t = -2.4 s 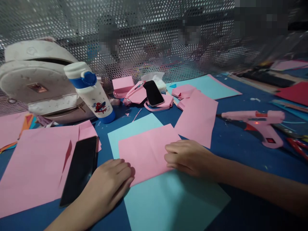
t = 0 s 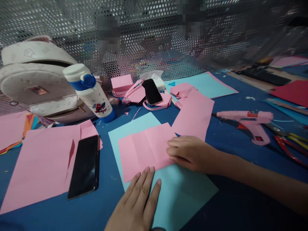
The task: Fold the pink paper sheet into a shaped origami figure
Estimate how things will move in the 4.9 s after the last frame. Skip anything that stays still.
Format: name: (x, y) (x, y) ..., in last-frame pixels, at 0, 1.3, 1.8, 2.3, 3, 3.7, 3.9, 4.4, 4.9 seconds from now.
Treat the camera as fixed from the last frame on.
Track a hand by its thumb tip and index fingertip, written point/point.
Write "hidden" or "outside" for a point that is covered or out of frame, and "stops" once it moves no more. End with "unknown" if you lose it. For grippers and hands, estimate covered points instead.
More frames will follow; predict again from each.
pink paper sheet with creases: (148, 150) (149, 150) (149, 150) (149, 149) (148, 150) (151, 151) (153, 155) (171, 186) (158, 165)
left hand: outside/(161, 181) (166, 229)/(160, 180) (165, 225)/(160, 180) (159, 229)/(148, 182) (151, 214)/(139, 184) (132, 173)/(134, 173) (132, 175)/(128, 184) (132, 165)/(133, 171) (129, 179)/(130, 182)
right hand: (170, 156)/(179, 160) (172, 208)/(157, 168) (172, 208)/(156, 166) (171, 208)/(156, 167) (177, 207)/(163, 165) (192, 159)/(180, 154) (186, 160)/(188, 165) (193, 223)/outside (194, 176)/(203, 183)

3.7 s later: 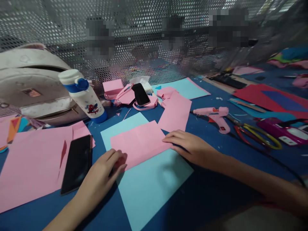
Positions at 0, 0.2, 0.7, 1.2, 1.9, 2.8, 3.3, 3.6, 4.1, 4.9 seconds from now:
pink paper sheet with creases: (140, 143) (141, 146) (155, 167) (145, 153) (138, 156) (138, 154) (138, 153) (139, 153) (141, 155) (160, 165)
left hand: (123, 162)/(125, 163) (123, 163)/(120, 172) (123, 153)/(124, 159) (120, 165)/(121, 168) (150, 169)/(143, 177) (145, 169)/(154, 165) (143, 171)/(158, 166) (141, 170)/(159, 166) (141, 175)/(158, 169) (148, 182)/(147, 180)
right hand: (172, 146)/(163, 144) (167, 147)/(170, 152) (172, 193)/(184, 199) (173, 158)/(179, 163) (161, 158)/(165, 163) (165, 155)/(166, 160) (170, 169)/(160, 164) (181, 163)/(172, 161) (186, 163)/(178, 159) (192, 178)/(176, 174)

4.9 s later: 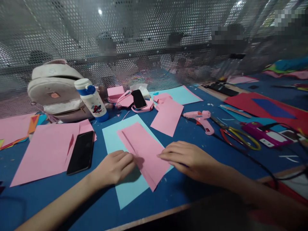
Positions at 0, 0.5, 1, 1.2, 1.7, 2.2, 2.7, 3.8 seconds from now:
pink paper sheet with creases: (145, 151) (153, 159) stops
left hand: (134, 162)/(134, 163) (131, 167)/(140, 161) (119, 169)/(139, 165) (119, 169)/(140, 164) (117, 170)/(139, 164) (122, 173)/(139, 167) (128, 193)/(140, 184) (121, 186)/(135, 179)
right hand: (168, 162)/(158, 159) (156, 164)/(143, 161) (149, 159)/(134, 163) (148, 153)/(134, 155) (145, 144)/(135, 139) (144, 136)/(138, 132) (144, 128)/(136, 127) (140, 128)/(140, 128)

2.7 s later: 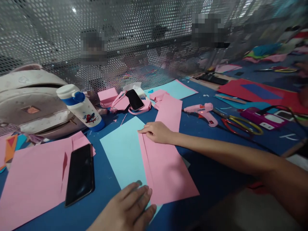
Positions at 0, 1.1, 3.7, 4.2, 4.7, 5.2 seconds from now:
pink paper sheet with creases: (164, 166) (164, 165) (174, 175) (174, 174) (174, 173) (174, 170)
left hand: (149, 219)/(158, 202) (137, 209)/(151, 196) unknown
right hand: (148, 131)/(138, 132) (143, 132)/(143, 133) (140, 140)/(137, 145) (140, 140)/(136, 142) (145, 153)/(145, 150) (143, 154)/(145, 150)

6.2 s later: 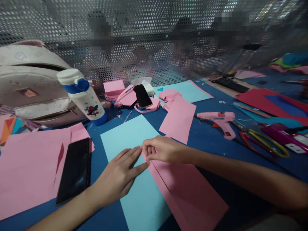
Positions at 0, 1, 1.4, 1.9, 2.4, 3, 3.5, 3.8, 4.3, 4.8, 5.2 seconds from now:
pink paper sheet with creases: (182, 185) (161, 154) (161, 154) (161, 154) (158, 156) (156, 157) (157, 159) (160, 161) stops
left hand: (130, 171)/(150, 163) (137, 166)/(135, 173) (138, 167)/(135, 171) (137, 167)/(134, 170) (138, 168)/(136, 171) (138, 171)/(135, 176) (137, 175)/(131, 184) (133, 177)/(134, 187) (135, 175)/(135, 183) (136, 173)/(137, 177) (136, 172)/(137, 177)
right hand: (148, 159)/(148, 159) (140, 170)/(145, 170) (140, 172)/(147, 170) (144, 168)/(150, 170) (166, 166)/(173, 169) (169, 168)/(172, 169) (182, 167)/(185, 171) (192, 167)/(195, 172) (191, 169)/(188, 172) (192, 169)/(190, 175) (194, 167)/(195, 176)

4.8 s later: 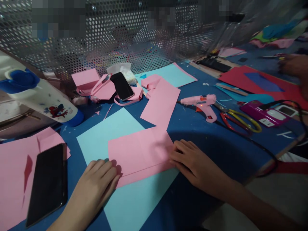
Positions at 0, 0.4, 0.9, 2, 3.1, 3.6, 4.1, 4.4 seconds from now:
left hand: (116, 173)/(119, 177) (117, 173)/(119, 177) (117, 170)/(118, 176) (136, 182)/(152, 174) (155, 177)/(188, 163) (152, 180)/(181, 168) (105, 201)/(136, 183) (92, 204)/(121, 189)
right hand: (175, 158)/(173, 164) (176, 156)/(178, 164) (178, 157)/(178, 164) (178, 157)/(177, 161) (187, 154)/(186, 158) (194, 163)/(182, 167) (192, 171)/(178, 171) (165, 197)/(150, 179)

